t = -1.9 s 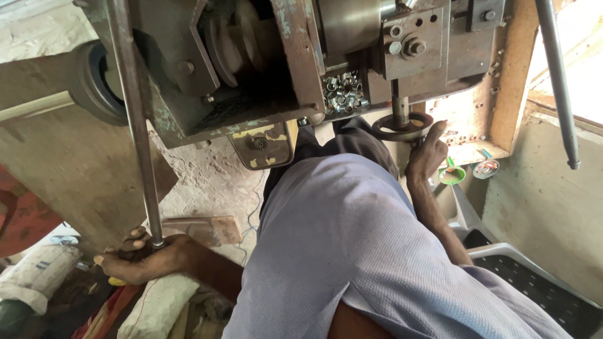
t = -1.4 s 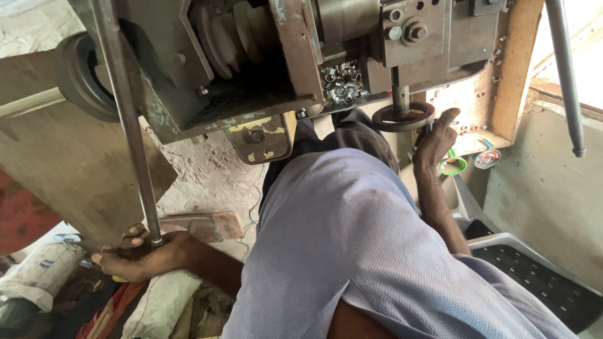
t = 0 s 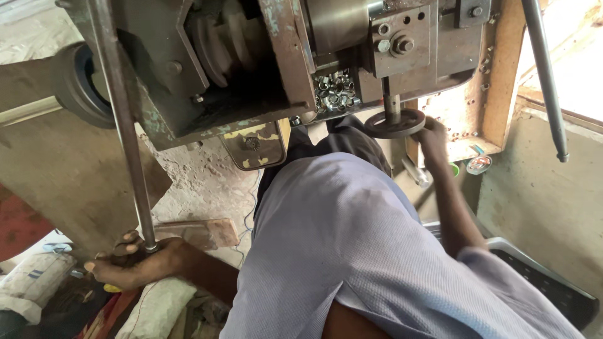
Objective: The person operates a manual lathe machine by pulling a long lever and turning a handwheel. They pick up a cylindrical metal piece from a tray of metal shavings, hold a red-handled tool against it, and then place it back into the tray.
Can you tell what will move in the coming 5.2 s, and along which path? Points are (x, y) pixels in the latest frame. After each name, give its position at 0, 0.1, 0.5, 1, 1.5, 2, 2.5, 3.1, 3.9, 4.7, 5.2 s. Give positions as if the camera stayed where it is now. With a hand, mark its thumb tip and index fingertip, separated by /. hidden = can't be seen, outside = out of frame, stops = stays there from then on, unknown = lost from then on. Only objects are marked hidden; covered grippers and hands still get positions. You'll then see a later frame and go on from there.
left hand: (91, 272)/(110, 251) (98, 271)/(103, 252) (114, 260)/(98, 259) (125, 261)/(103, 255) (140, 252)/(97, 255) (130, 254)/(115, 260) (93, 270)/(107, 252) (92, 272)/(109, 253) (118, 258)/(100, 258) (124, 254)/(108, 256) (92, 271)/(108, 252)
right hand: (403, 132)/(396, 129) (387, 132)/(383, 127) (433, 122)/(404, 128) (449, 123)/(421, 144) (372, 127)/(372, 133) (381, 126)/(384, 125) (401, 130)/(397, 130) (442, 123)/(410, 138) (374, 133)/(370, 141) (380, 129)/(375, 125) (377, 136)/(375, 131)

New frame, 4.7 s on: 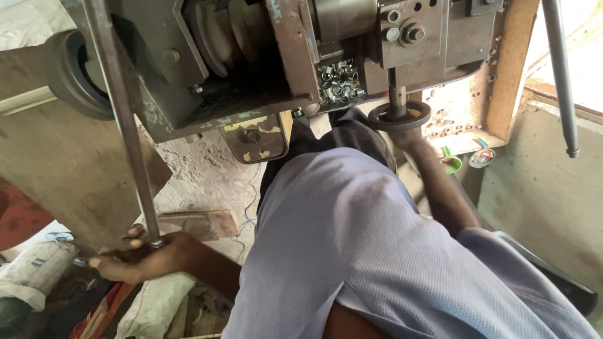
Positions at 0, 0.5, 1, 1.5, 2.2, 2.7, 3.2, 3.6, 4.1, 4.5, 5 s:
left hand: (125, 252)/(109, 253) (94, 268)/(109, 249) (96, 269)/(110, 251) (98, 271)/(107, 251) (116, 255)/(93, 260) (96, 270)/(104, 250) (94, 270)/(107, 251) (94, 265)/(108, 252) (109, 268)/(99, 249) (130, 240)/(97, 253) (125, 246)/(110, 257)
right hand: (385, 124)/(379, 121) (382, 132)/(380, 127) (452, 118)/(424, 139) (433, 115)/(412, 135) (377, 131)/(374, 127) (410, 131)/(398, 135) (432, 120)/(408, 120) (452, 121)/(421, 139) (435, 115)/(414, 133) (416, 123)/(409, 128) (385, 124)/(382, 119)

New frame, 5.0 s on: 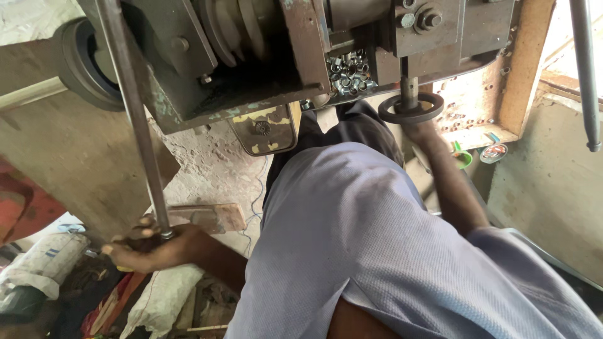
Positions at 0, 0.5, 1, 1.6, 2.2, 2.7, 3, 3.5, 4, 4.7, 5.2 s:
left hand: (133, 235)/(118, 245) (105, 256)/(116, 235) (107, 257)/(117, 238) (142, 239)/(111, 242) (132, 237)/(116, 242) (107, 252)/(112, 239) (106, 257)/(112, 237) (104, 255)/(111, 240) (147, 232)/(112, 247) (151, 229)/(120, 260) (131, 248)/(101, 250)
right hand: (395, 116)/(392, 111) (391, 123)/(391, 119) (465, 111)/(433, 133) (399, 117)/(390, 128) (396, 119)/(393, 115) (418, 120)/(408, 120) (406, 120)/(396, 130) (466, 111)/(437, 131) (436, 112)/(417, 130) (396, 113)/(398, 112) (420, 119)/(408, 118)

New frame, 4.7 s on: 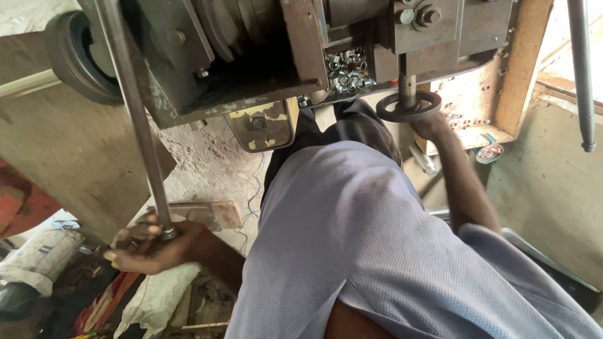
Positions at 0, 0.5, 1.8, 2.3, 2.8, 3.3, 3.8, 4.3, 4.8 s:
long steel lever: (137, 110) (129, 106) stops
left hand: (147, 223)/(115, 253) (126, 242)/(95, 243) (102, 248)/(107, 233) (134, 238)/(99, 241) (95, 247)/(106, 226) (98, 246)/(109, 230) (97, 247)/(111, 231) (98, 244)/(109, 228) (110, 249)/(118, 231)
right hand: (396, 109)/(398, 108) (420, 116)/(408, 114) (389, 112)/(383, 119) (381, 120)/(382, 124) (407, 126)/(405, 116) (440, 107)/(415, 112) (469, 105)/(439, 128) (381, 108)/(385, 109) (396, 107)/(396, 105)

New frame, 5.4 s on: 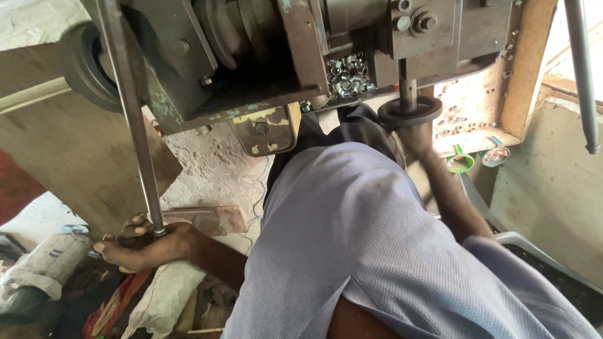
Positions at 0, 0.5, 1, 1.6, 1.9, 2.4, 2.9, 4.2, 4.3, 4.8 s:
long steel lever: (133, 111) (136, 113) (134, 118) (158, 120) (148, 124) (137, 116) (136, 115) (135, 116) (142, 116) (131, 113)
left hand: (107, 253)/(115, 231) (110, 253)/(115, 234) (114, 250)/(111, 240) (145, 216)/(114, 234) (147, 228)/(124, 247) (119, 249)/(111, 236) (125, 241)/(111, 240) (123, 257)/(115, 240) (126, 259)/(113, 242) (101, 252)/(120, 237)
right hand: (399, 117)/(402, 109) (465, 108)/(435, 131) (453, 103)/(432, 124) (404, 126)/(396, 128) (404, 116)/(399, 109) (389, 122)/(390, 119) (464, 114)/(432, 134) (391, 115)/(394, 112) (407, 114)/(404, 109) (410, 116)/(407, 106)

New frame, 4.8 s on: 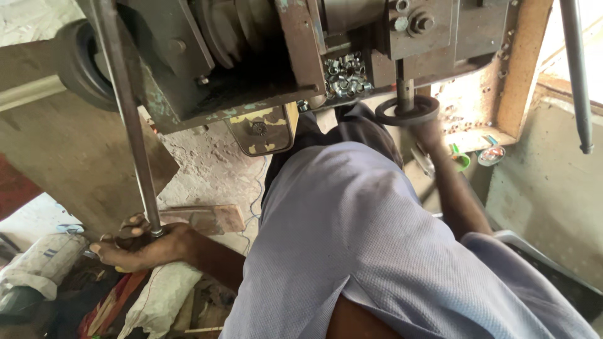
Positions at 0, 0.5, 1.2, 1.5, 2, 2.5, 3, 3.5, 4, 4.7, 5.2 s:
left hand: (99, 251)/(118, 236) (111, 255)/(107, 239) (113, 254)/(110, 237) (117, 244)/(112, 236) (143, 224)/(114, 244) (101, 253)/(116, 236) (119, 252)/(109, 237) (118, 257)/(102, 240) (113, 251)/(105, 234) (98, 250)/(115, 231) (108, 255)/(111, 238)
right hand: (407, 114)/(404, 104) (456, 111)/(422, 124) (434, 111)/(417, 125) (404, 113)/(400, 118) (400, 111)/(399, 104) (397, 117)/(395, 110) (456, 112)/(425, 128) (468, 103)/(438, 127) (418, 112)/(412, 115) (396, 129)/(397, 121) (428, 113)/(409, 119)

